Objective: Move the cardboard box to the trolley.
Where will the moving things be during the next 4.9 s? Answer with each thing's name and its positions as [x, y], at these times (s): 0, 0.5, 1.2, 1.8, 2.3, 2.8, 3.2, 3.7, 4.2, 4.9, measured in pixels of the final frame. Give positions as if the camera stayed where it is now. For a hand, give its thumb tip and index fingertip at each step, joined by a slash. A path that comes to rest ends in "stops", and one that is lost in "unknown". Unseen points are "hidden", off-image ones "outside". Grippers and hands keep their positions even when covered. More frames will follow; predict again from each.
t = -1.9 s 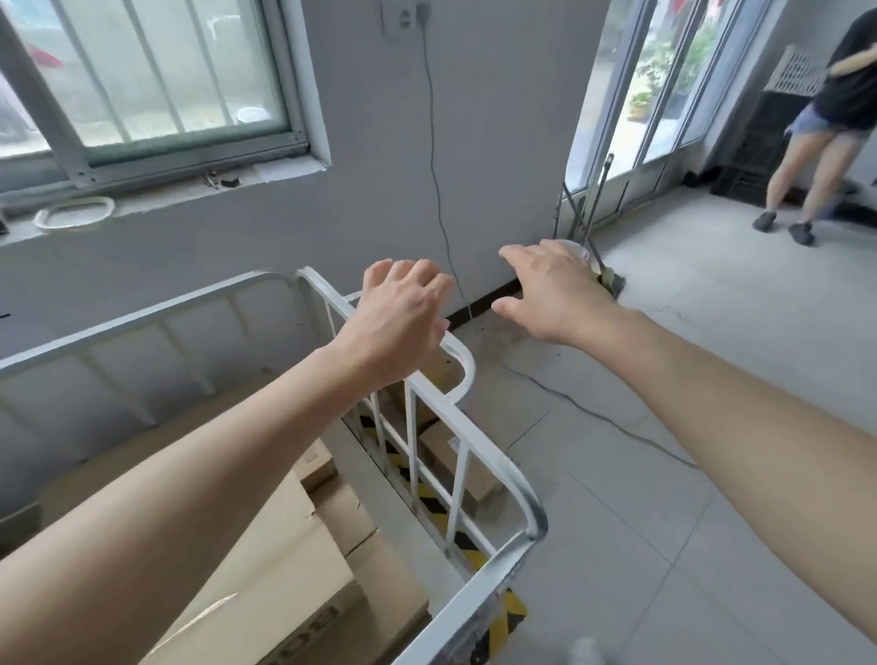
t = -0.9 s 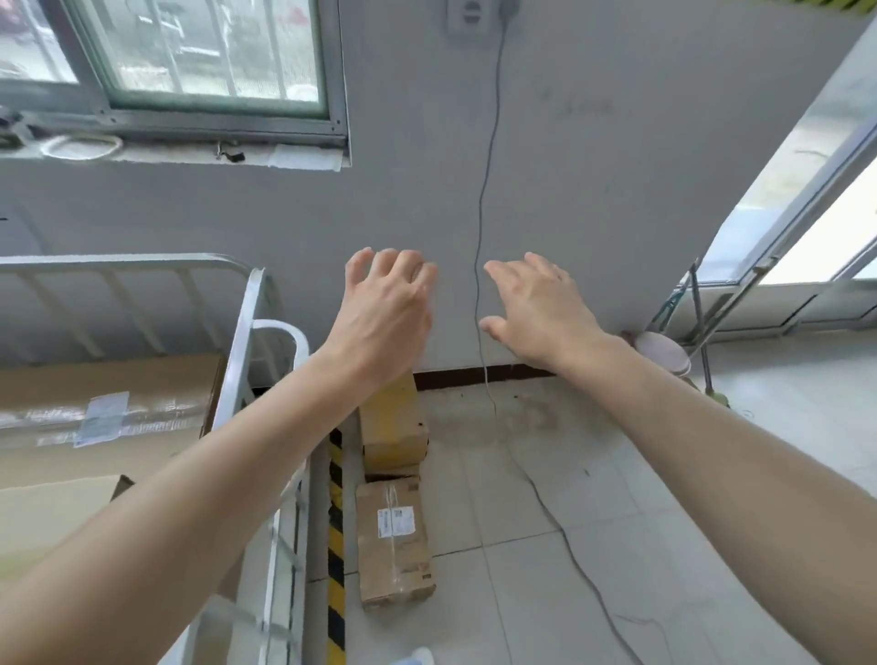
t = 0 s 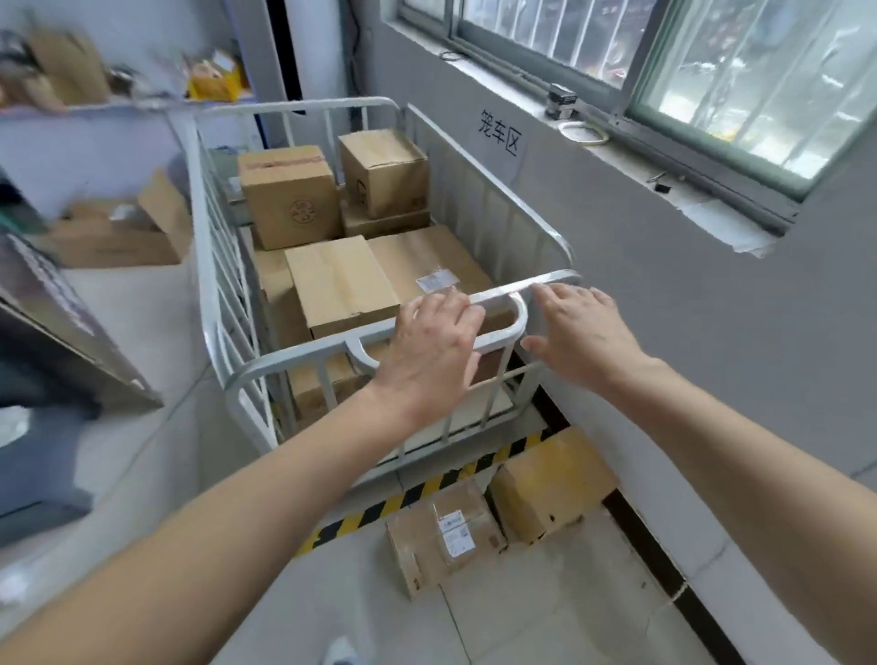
brown box with white shipping label: [445, 537] [445, 537] [446, 535] [440, 530] [446, 515] [427, 451] [364, 314] [287, 199] [239, 127] [284, 117]
left hand: [472, 354]/[476, 318] [440, 453]/[432, 427] [420, 543]/[398, 530] [421, 532]/[383, 542] [416, 508]/[348, 517] [383, 443]/[300, 459] [281, 305]/[192, 308] [193, 170]/[104, 173] [152, 99]/[79, 97] [207, 83]/[169, 83]
right hand: [524, 332]/[528, 285] [495, 459]/[505, 427] [468, 523]/[479, 506] [457, 507]/[489, 490] [480, 485]/[524, 466] [472, 413]/[531, 381] [402, 279]/[476, 250] [304, 160]/[368, 148] [244, 88]/[308, 74] [275, 76]/[321, 66]

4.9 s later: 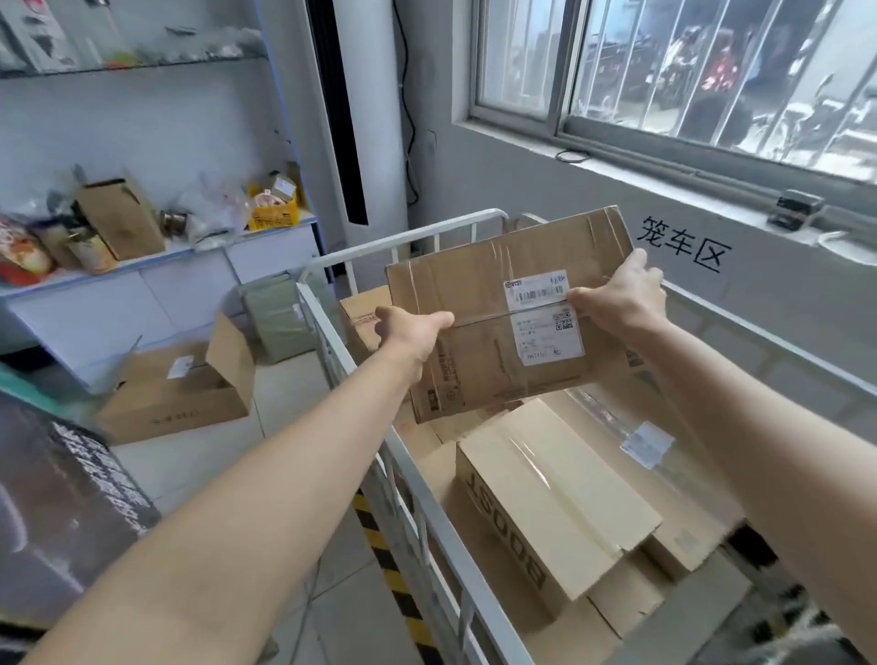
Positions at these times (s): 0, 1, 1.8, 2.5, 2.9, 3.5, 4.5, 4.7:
brown box with white shipping label: [517, 314] [439, 376] [433, 403] [443, 405] stops
left hand: [451, 308]/[372, 305] [414, 353]/[395, 366] [408, 385]/[400, 395] [455, 283]/[446, 273] [473, 225]/[469, 201] [604, 319]/[624, 252] unknown
right hand: [565, 287]/[629, 260] [464, 351]/[484, 339] [450, 375]/[474, 361] [469, 279]/[481, 261] [511, 236]/[526, 188] [677, 347]/[738, 266] unknown

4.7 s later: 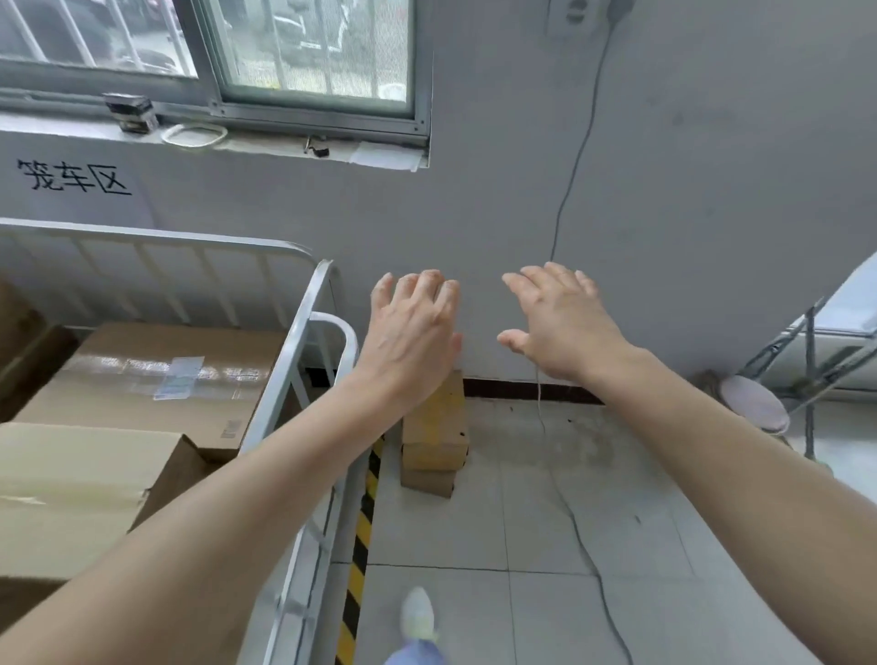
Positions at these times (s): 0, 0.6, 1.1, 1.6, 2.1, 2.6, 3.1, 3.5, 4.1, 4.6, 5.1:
cardboard box with yellow tape cross: [434, 425] [434, 425] [434, 425] [424, 429] [436, 441] [437, 395] [398, 250] [234, 214] outside outside outside
left hand: [459, 323]/[452, 279] [434, 272]/[422, 249] [444, 347]/[423, 348] [429, 413]/[409, 438] [431, 423]/[419, 457] [444, 365]/[413, 403] [444, 202]/[390, 245] [276, 166]/[213, 211] outside outside outside
right hand: [497, 327]/[507, 272] [448, 270]/[439, 239] [458, 323]/[445, 308] [440, 378]/[435, 358] [433, 389]/[444, 370] [453, 326]/[467, 322] [465, 157]/[479, 166] [328, 98]/[349, 96] [16, 186]/[83, 156] outside outside

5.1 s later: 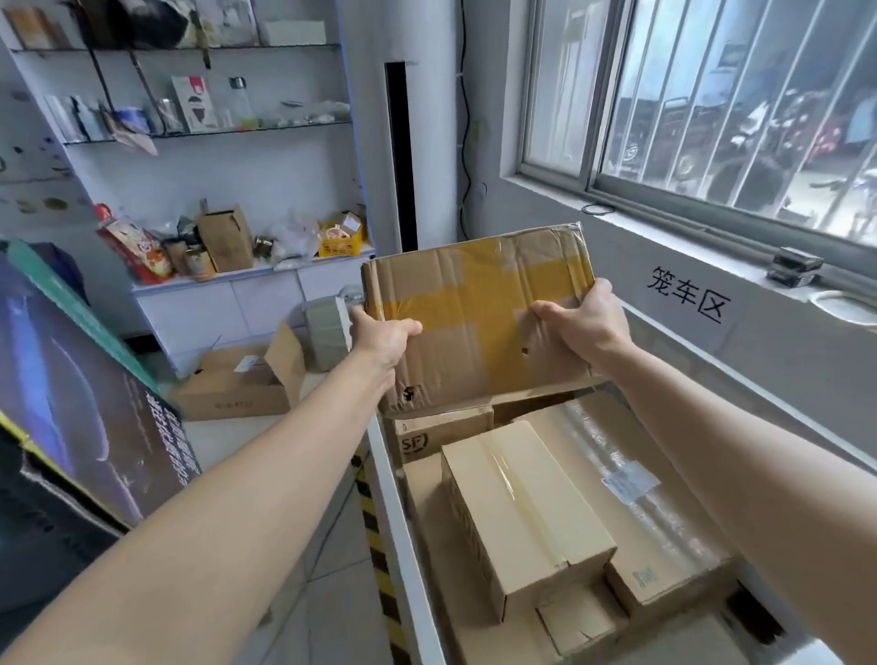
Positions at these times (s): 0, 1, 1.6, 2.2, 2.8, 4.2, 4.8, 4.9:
cardboard box with yellow tape cross: [482, 318] [497, 391] [452, 377] [449, 392] [446, 375] [477, 393] stops
left hand: [419, 324]/[357, 309] [437, 371]/[432, 374] [406, 351]/[396, 359] [416, 360]/[402, 371] [410, 341]/[393, 339] outside unknown
right hand: [534, 298]/[582, 291] [510, 352]/[550, 355] [462, 339]/[492, 338] [458, 356]/[484, 350] [462, 331]/[478, 320] outside unknown

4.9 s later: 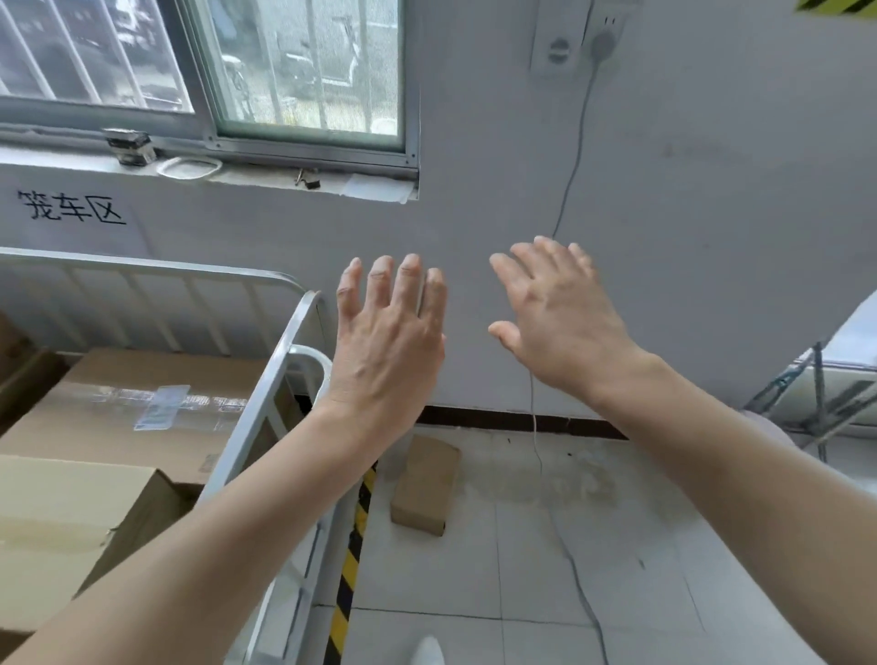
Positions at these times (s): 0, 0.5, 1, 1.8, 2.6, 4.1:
small plain cardboard box: [425, 484] [425, 484] [425, 484] [424, 484] [443, 423] [57, 285]
left hand: [417, 342]/[414, 281] [425, 291]/[415, 241] [436, 383]/[409, 374] [415, 489]/[405, 510] [435, 413]/[415, 452] outside
right hand: [487, 320]/[495, 246] [462, 266]/[448, 205] [451, 358]/[433, 336] [432, 454]/[439, 435] [452, 376]/[465, 362] [111, 194]/[162, 167]

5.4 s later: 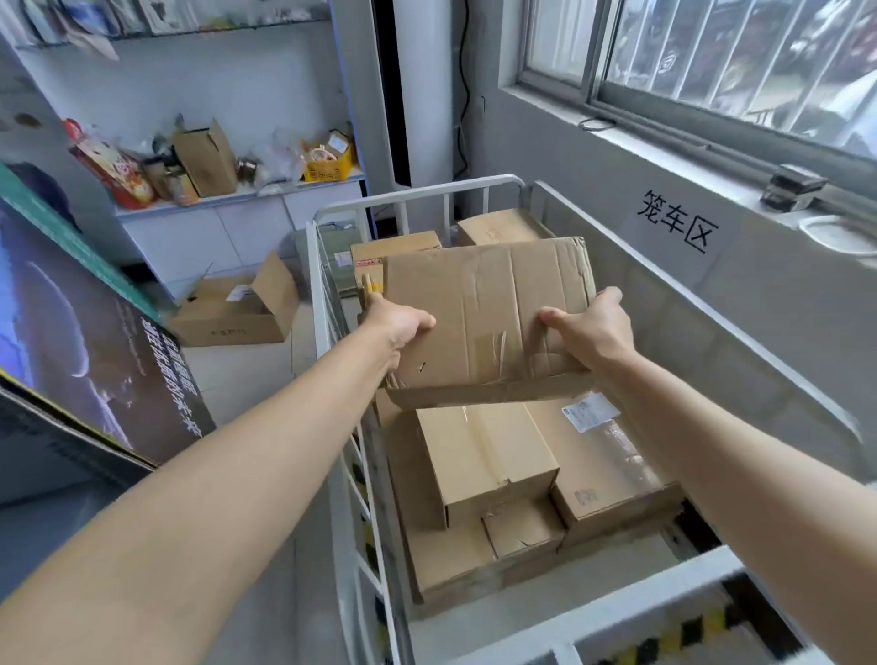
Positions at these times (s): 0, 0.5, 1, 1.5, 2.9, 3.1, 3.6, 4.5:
small plain cardboard box: [486, 319] [507, 329] [498, 316] [550, 312] [552, 367] stops
light tan BOOST box with clear tape: [485, 452] [485, 452] [485, 452] [485, 452] [485, 452] [485, 452] [473, 433] [447, 433]
left hand: [432, 320]/[390, 305] [447, 319]/[405, 295] [453, 282]/[432, 263] [509, 278]/[495, 261] [528, 332]/[540, 323] [520, 329]/[527, 318] [467, 359]/[469, 348] [429, 367]/[428, 351]
right hand: [543, 305]/[592, 302] [562, 322]/[618, 326] [526, 318]/[582, 338] [578, 311]/[631, 332] [559, 379]/[578, 398] [558, 381]/[587, 401] [512, 433]/[532, 457] [464, 448]/[470, 474]

